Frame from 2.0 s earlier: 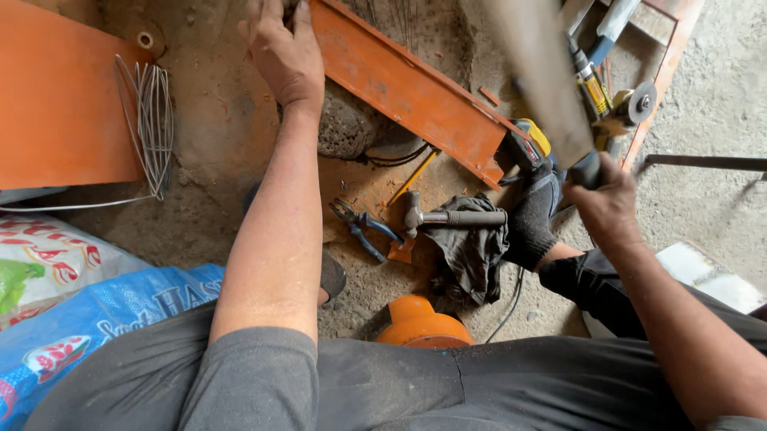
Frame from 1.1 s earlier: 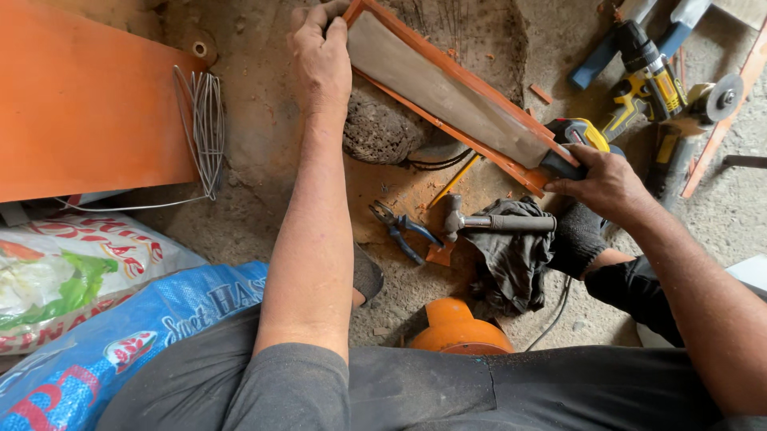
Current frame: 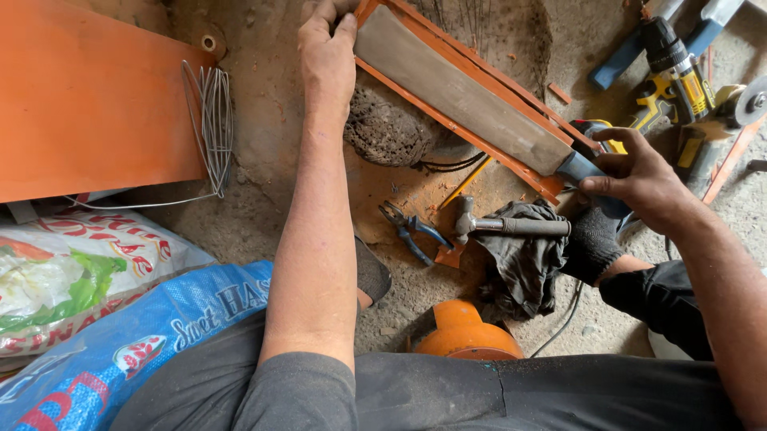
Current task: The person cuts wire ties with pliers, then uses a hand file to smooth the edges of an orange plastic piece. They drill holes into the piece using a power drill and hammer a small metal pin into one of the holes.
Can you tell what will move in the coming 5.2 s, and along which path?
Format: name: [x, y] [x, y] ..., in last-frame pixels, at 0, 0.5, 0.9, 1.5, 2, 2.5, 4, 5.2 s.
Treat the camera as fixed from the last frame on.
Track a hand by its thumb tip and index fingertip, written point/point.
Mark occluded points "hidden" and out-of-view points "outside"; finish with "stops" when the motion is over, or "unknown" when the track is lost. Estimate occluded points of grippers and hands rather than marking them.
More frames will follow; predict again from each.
machete with dark blue handle: [479, 104] [479, 107] [483, 105] [481, 104] [485, 105] [489, 111] [495, 111] [502, 108]
left hand: [352, 12]/outside [360, 20]/outside [363, 22]/outside [351, 44]/[349, 25] [351, 44]/[352, 36] [351, 51]/[362, 6] [359, 51]/[364, 24] [351, 48]/[362, 26]
right hand: [590, 182]/[599, 136] [591, 183]/[595, 128] [601, 159]/[599, 127] [595, 139]/[605, 96] [600, 136]/[603, 106] [602, 136]/[607, 105] [605, 146]/[627, 90] [610, 141]/[642, 82]

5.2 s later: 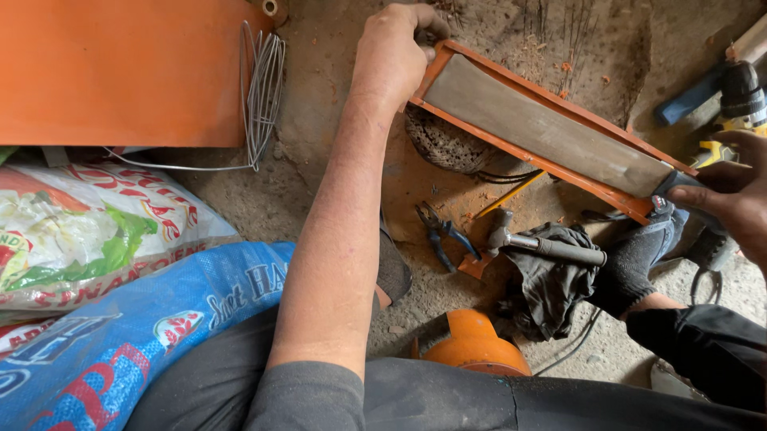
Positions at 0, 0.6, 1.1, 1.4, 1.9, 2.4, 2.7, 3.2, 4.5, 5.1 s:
orange plastic sheath piece: [542, 129] [545, 132] [536, 132] [536, 131] [536, 131] [541, 129] [538, 128] [539, 127] [534, 117] [512, 143]
machete with dark blue handle: [561, 134] [562, 135] [550, 134] [549, 134] [557, 152] [688, 45] [646, 58] hidden hidden hidden
left hand: [428, 47]/[446, 26] [426, 50]/[445, 28] [428, 51]/[442, 27] [424, 51]/[443, 27] [429, 51]/[448, 27] [425, 48]/[445, 22] [422, 48]/[440, 22] [426, 48]/[434, 26] [458, 27]/[468, 2] [465, 41]/[463, 29]
right hand: [671, 193]/[721, 137] [666, 196]/[716, 143] [655, 198]/[707, 141] [654, 197]/[702, 143] [673, 216]/[701, 170] [715, 104]/outside [659, 107]/[692, 94] [596, 102]/[599, 97] [591, 137]/[592, 129] [558, 162]/[554, 156]

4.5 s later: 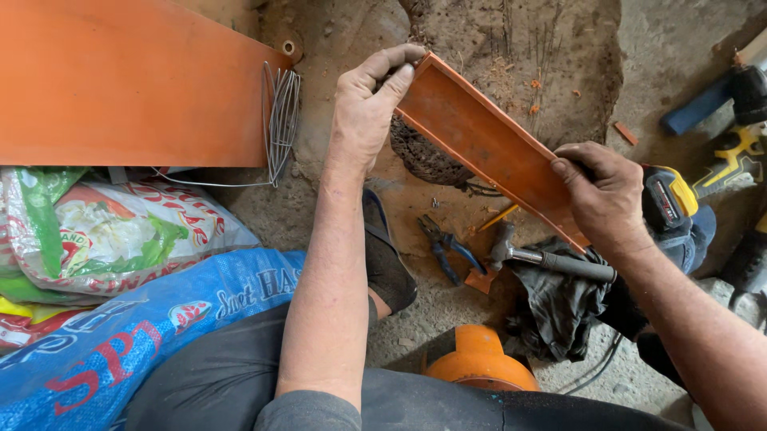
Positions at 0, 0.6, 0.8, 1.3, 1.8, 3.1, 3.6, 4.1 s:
orange plastic sheath piece: [494, 146] [483, 169] [481, 182] [474, 189] [473, 192] [462, 183] [458, 171] [457, 172]
yellow and black cordless drill: [741, 141] [741, 141] [741, 141] [741, 141] [741, 141] [763, 84] [671, 45] [685, 45]
left hand: [413, 71]/[420, 50] [434, 79]/[431, 69] [438, 81]/[437, 72] [436, 86]/[437, 78] [438, 86]/[439, 80] [430, 97]/[430, 84] [431, 104]/[432, 86] [431, 104]/[431, 85]
right hand: [557, 165]/[558, 156] [531, 187]/[529, 181] [519, 196]/[517, 195] [511, 204]/[508, 206] [647, 202]/[661, 205] [683, 132]/[688, 142] [617, 98]/[628, 112] [631, 125]/[652, 114]

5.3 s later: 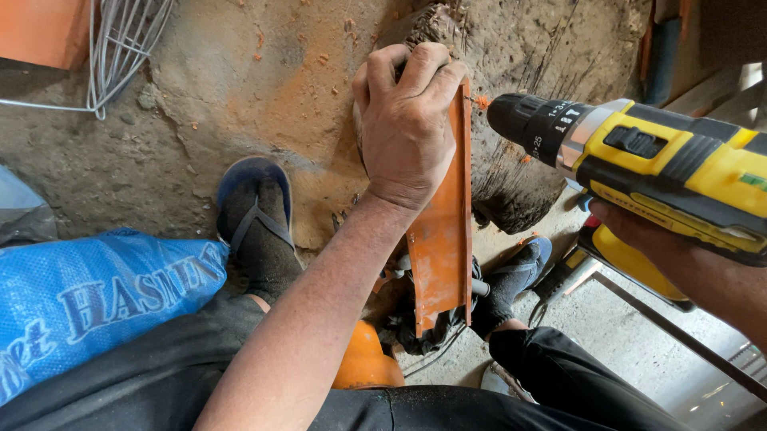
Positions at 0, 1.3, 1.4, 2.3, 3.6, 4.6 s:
orange plastic sheath piece: [441, 210] [438, 211] [436, 211] [436, 213] [436, 224] [429, 224]
yellow and black cordless drill: [665, 170] [659, 155] [664, 144] [686, 151] [661, 135] [662, 142]
left hand: [440, 93]/[459, 64] [440, 96]/[457, 69] [441, 96]/[456, 68] [442, 100]/[458, 70] [471, 130]/[456, 74] [461, 112]/[456, 90]
right hand: [603, 210]/[606, 212] [618, 187]/[601, 173] [612, 193]/[602, 172] [620, 215]/[632, 204] [603, 199]/[615, 149] [594, 206]/[599, 172]

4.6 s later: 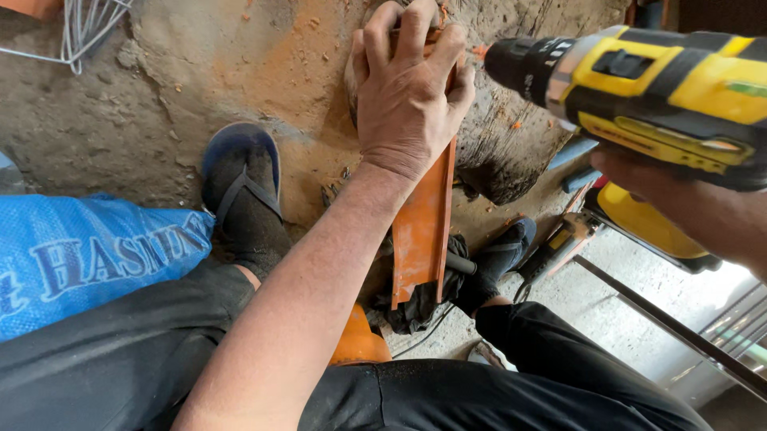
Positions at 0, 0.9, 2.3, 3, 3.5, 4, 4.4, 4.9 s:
orange plastic sheath piece: [428, 186] [409, 180] [411, 175] [408, 176] [412, 180] stops
yellow and black cordless drill: [659, 102] [669, 128] [657, 108] [658, 101] [642, 103] [653, 103] [654, 114] [654, 111]
left hand: [461, 69]/[457, 43] [463, 55]/[465, 23] [467, 80]/[478, 18] [471, 79]/[482, 19] [467, 67]/[472, 42] [470, 65]/[472, 45] stops
right hand: [592, 167]/[597, 135] [584, 185]/[592, 164] [588, 169]/[604, 151] [592, 160]/[602, 118] [591, 178]/[602, 137] [588, 168]/[594, 146] [600, 168]/[609, 126] [610, 160]/[615, 113]

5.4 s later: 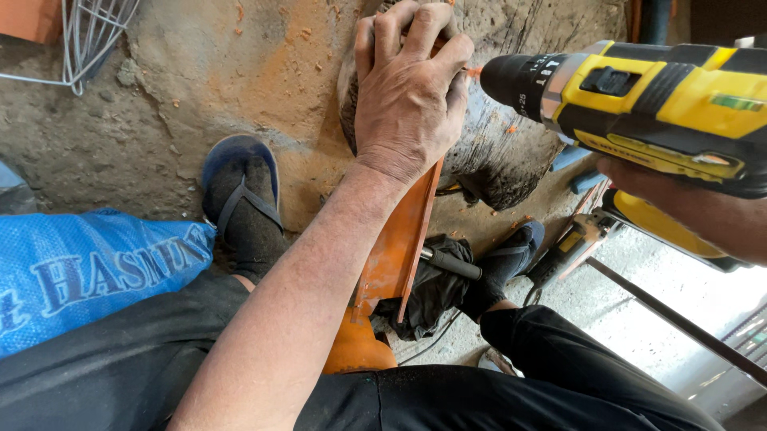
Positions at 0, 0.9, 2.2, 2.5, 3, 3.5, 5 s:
orange plastic sheath piece: [411, 189] [410, 189] [407, 192] [407, 193] [407, 195] [406, 193] [414, 172]
yellow and black cordless drill: [653, 111] [652, 92] [650, 96] [650, 98] [646, 95] [646, 83] [656, 168]
left hand: [467, 76]/[467, 56] [464, 74]/[463, 54] [464, 77]/[462, 54] [465, 76]/[463, 54] [464, 78]/[464, 51] [471, 83]/[464, 54] [463, 83]/[471, 33]
right hand: [650, 148]/[620, 126] [600, 164]/[611, 141] [603, 164]/[612, 132] [604, 167]/[612, 132] [599, 170]/[606, 134] [601, 172]/[608, 131] [597, 218]/[603, 176]

